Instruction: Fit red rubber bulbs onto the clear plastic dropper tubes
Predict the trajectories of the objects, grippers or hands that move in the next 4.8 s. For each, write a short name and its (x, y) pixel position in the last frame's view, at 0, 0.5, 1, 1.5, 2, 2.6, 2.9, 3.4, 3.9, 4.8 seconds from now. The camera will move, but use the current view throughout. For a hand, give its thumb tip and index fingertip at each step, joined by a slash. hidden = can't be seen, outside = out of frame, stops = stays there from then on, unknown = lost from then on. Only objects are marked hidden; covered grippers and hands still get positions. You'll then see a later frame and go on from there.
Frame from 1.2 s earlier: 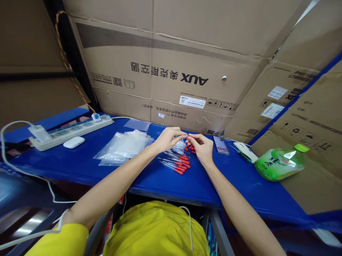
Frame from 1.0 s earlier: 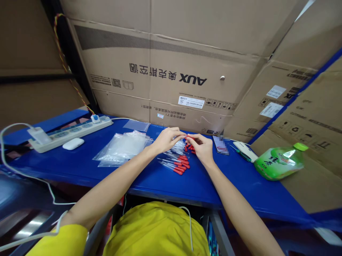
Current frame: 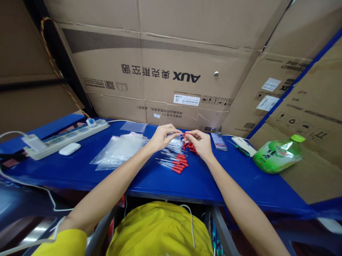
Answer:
red rubber bulb: (184, 132) (184, 134) (184, 134) (184, 134) (185, 131) (180, 134) stops
left hand: (181, 134)/(183, 134) (182, 135)/(183, 135) (182, 135)/(183, 135) (182, 135)/(183, 135) (165, 119)/(176, 121) (161, 119)/(162, 129) (160, 120)/(161, 130) (160, 120)/(161, 131) (160, 120)/(161, 131) (161, 117)/(161, 131)
right hand: (186, 135)/(186, 134) (186, 135)/(186, 135) (186, 135)/(185, 135) (185, 135)/(184, 135) (187, 132)/(186, 131) (180, 137)/(182, 136) stops

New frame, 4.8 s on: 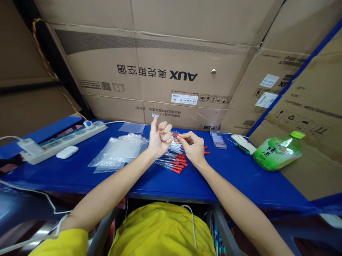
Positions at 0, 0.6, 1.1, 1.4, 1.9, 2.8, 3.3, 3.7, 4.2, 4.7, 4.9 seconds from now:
red rubber bulb: (176, 134) (177, 134) (180, 152) (178, 157) (180, 156) (180, 156) hidden hidden hidden hidden hidden
clear plastic dropper tube: (170, 132) (171, 132) (170, 150) (169, 154) (169, 154) hidden hidden hidden hidden hidden hidden
red rubber bulb: hidden hidden hidden hidden (197, 141) (193, 136) (184, 135) (183, 134) (182, 136) (181, 138) (185, 135)
clear plastic dropper tube: hidden hidden hidden hidden (168, 144) (177, 136) (178, 134) (178, 134) (178, 135) (177, 137) (178, 135)
left hand: (158, 117)/(159, 131) (163, 117)/(160, 130) (168, 134)/(167, 135) (163, 152)/(164, 151) (163, 148)/(165, 147) (178, 139)/(178, 141) (180, 136)/(180, 139) (181, 135)/(181, 140) (180, 137)/(179, 143) (179, 140)/(179, 142) (179, 136)/(181, 138)
right hand: (177, 138)/(179, 138) (178, 135)/(181, 136) (182, 154)/(183, 153) (182, 159)/(182, 157) (198, 144)/(199, 146) (195, 139)/(195, 137) (182, 137)/(185, 134) (183, 136)/(186, 136) (182, 138)/(184, 138) (180, 140)/(182, 139) (182, 139)/(183, 135)

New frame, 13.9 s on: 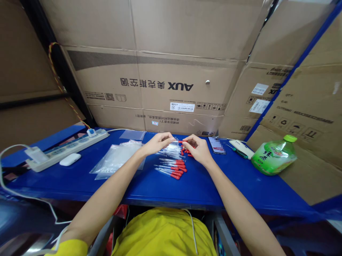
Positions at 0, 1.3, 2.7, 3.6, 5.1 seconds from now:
red rubber bulb: hidden (198, 152) (182, 141) stops
left hand: (175, 139)/(173, 143) (171, 143)/(170, 144) (181, 143)/(181, 147) (179, 145)/(180, 148) (178, 143)/(178, 147)
right hand: (183, 143)/(183, 143) (198, 154)/(200, 150) (182, 143)/(182, 142) stops

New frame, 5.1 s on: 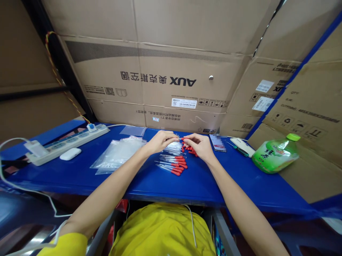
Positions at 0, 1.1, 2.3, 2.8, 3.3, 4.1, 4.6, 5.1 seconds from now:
red rubber bulb: (184, 139) (183, 140) (180, 137) (178, 138) stops
clear plastic dropper tube: (178, 138) (176, 138) (174, 134) (172, 136) (172, 136) (173, 137) (171, 134) (172, 137)
left hand: (180, 140)/(179, 144) (180, 139)/(180, 142) (159, 122)/(163, 131) (158, 122)/(159, 132) (159, 122)/(160, 133) (160, 123)/(161, 134) (155, 120)/(160, 132) (157, 123)/(160, 134)

